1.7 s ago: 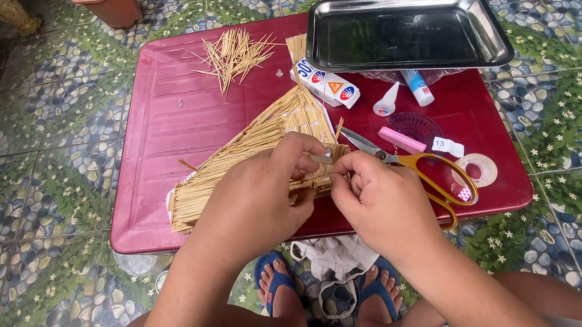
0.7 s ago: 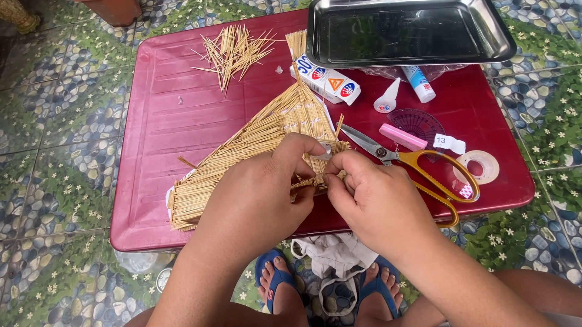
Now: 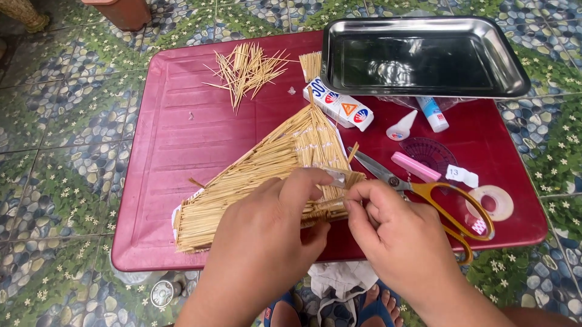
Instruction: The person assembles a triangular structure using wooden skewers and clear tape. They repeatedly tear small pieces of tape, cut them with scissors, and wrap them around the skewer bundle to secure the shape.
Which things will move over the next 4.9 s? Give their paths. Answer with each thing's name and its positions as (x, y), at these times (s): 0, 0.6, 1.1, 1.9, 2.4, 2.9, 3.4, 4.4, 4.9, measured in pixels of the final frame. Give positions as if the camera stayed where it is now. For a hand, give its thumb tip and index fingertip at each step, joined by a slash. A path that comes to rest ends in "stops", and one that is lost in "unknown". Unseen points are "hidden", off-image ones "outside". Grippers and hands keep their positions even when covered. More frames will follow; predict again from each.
right hand: (353, 209)/(352, 204) (354, 222)/(355, 217) (354, 224)/(356, 222) (355, 226)/(354, 222) (354, 225)/(353, 224) (355, 226)/(356, 226) (352, 233)/(353, 233) (343, 237)/(342, 235) (341, 236)/(337, 233)

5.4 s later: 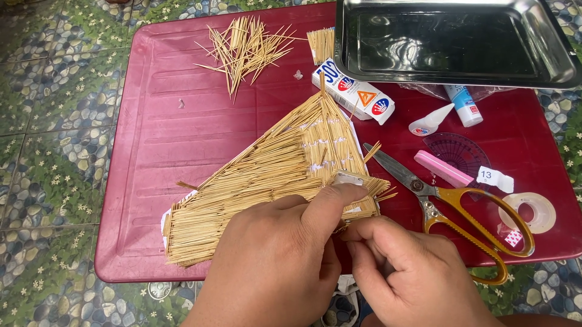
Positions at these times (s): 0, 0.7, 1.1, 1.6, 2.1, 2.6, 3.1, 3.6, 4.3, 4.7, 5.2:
narrow toothpick wall strip: (339, 229) (344, 227) (345, 227) (347, 226) (349, 228) (355, 229) (353, 228) (348, 229) (342, 228) stops
left hand: (318, 247)/(361, 187) (329, 241)/(360, 189) (328, 240)/(362, 189) (340, 230)/(355, 189) (332, 233)/(360, 186) (337, 228)/(362, 181) (333, 235)/(356, 170) (326, 229)/(348, 167) (320, 230)/(342, 167) stops
right hand: (358, 249)/(350, 240) (366, 251)/(342, 240) (368, 252)/(345, 245) (373, 248)/(361, 240) (362, 241)/(354, 225) (360, 241)/(354, 223) (357, 238)/(354, 222) (350, 237)/(370, 236) (350, 234)/(374, 238) (350, 233)/(375, 240) (351, 232)/(380, 242)

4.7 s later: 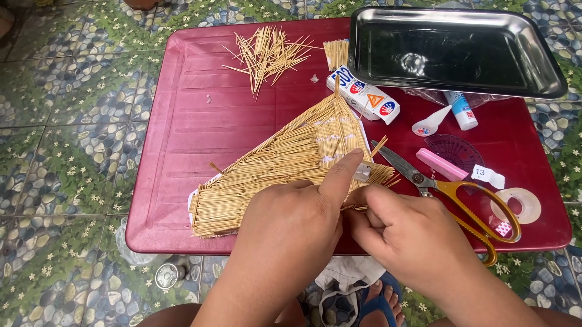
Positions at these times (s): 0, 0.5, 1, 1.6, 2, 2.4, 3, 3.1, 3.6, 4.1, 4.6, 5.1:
narrow toothpick wall strip: (353, 206) (353, 206) (354, 208) (351, 208) (344, 210) (328, 218) (326, 221) stops
left hand: (334, 210)/(353, 153) (333, 210)/(353, 155) (328, 210)/(352, 155) (332, 211)/(352, 155) (330, 213)/(333, 153) (311, 236)/(303, 199) (294, 224)/(310, 199) (293, 224)/(311, 199) (291, 226)/(314, 195) (298, 222)/(308, 192) (297, 225)/(305, 199) (300, 221)/(291, 223)
right hand: (357, 219)/(380, 225) (359, 218)/(384, 227) (358, 217)/(384, 225) (355, 221)/(370, 221) (381, 208)/(369, 194) (362, 217)/(354, 189) (354, 217)/(347, 207) (354, 216)/(347, 208) (352, 217)/(346, 209) (353, 216)/(346, 210) (352, 218)/(344, 206) (352, 218)/(343, 202)

